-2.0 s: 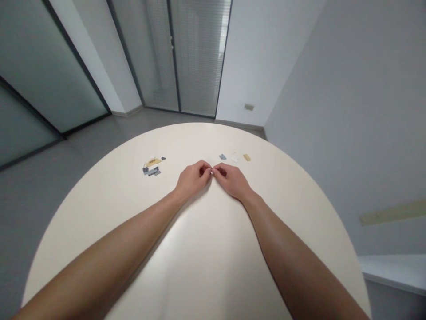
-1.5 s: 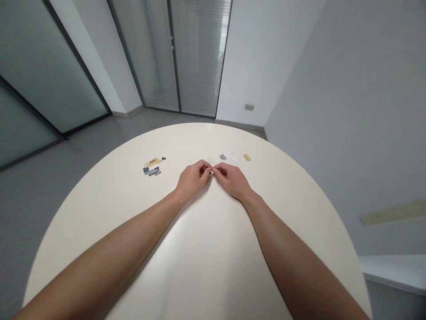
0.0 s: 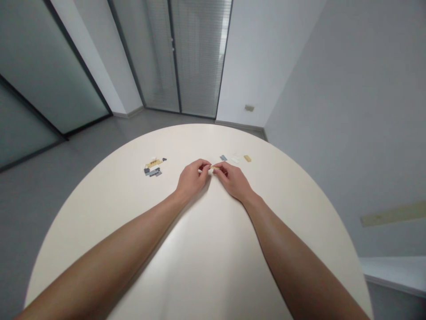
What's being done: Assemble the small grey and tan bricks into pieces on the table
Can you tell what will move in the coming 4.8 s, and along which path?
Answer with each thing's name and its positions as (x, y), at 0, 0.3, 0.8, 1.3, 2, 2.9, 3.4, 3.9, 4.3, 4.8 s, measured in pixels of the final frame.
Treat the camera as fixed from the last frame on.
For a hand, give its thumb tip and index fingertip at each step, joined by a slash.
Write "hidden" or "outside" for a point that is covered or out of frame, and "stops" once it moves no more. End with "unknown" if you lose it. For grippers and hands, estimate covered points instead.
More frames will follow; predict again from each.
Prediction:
thin tan brick: (213, 166) (213, 166) (212, 165) (212, 165) (252, 158) (253, 160) stops
left hand: (208, 167)/(212, 167) (208, 166)/(212, 166) (208, 166)/(211, 167) (207, 166)/(209, 166) (207, 168)/(208, 168) (209, 174)/(211, 172) (202, 173)/(203, 167) (187, 169)/(176, 160) (199, 174)/(194, 163) (209, 180)/(216, 159)
right hand: (215, 170)/(212, 169) (216, 169)/(211, 170) (216, 169)/(214, 168) (219, 168)/(216, 167) (257, 159)/(256, 159) (256, 164)/(257, 160) (253, 164)/(256, 155) (236, 164)/(235, 156) (230, 165)/(227, 161) (217, 173)/(215, 172)

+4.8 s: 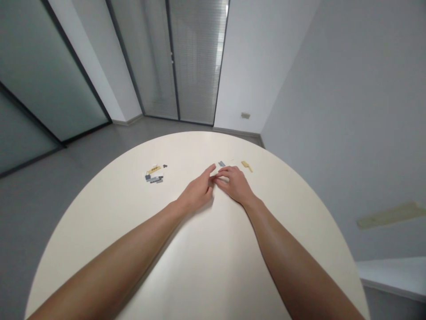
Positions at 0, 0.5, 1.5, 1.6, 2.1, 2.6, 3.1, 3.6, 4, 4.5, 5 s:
left hand: (209, 186)/(215, 166) (207, 181)/(210, 175) (209, 179)/(213, 179) (209, 178)/(213, 179) (209, 178)/(212, 179) (207, 176)/(211, 177) (207, 176)/(210, 176) (207, 175)/(211, 176) (208, 176)/(211, 174) (209, 176)/(210, 178) (210, 176)/(211, 178)
right hand: (216, 179)/(214, 178) (218, 179)/(217, 179) (220, 176)/(216, 176) (222, 175)/(216, 174) (226, 177)/(215, 177) (225, 176)/(216, 173) (223, 176)/(215, 178) (220, 181)/(214, 175) stops

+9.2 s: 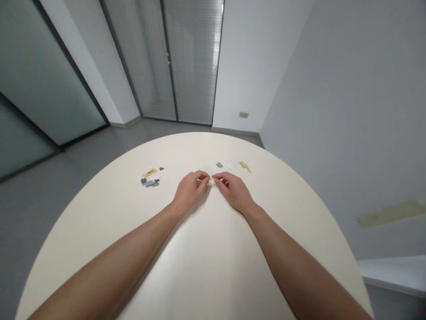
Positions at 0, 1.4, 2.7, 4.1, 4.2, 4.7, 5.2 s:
right hand: (217, 181)/(212, 178) (216, 184)/(214, 183) (218, 185)/(217, 185) (218, 184)/(217, 184) (218, 184)/(217, 183) (220, 184)/(218, 184) (222, 185)/(220, 186)

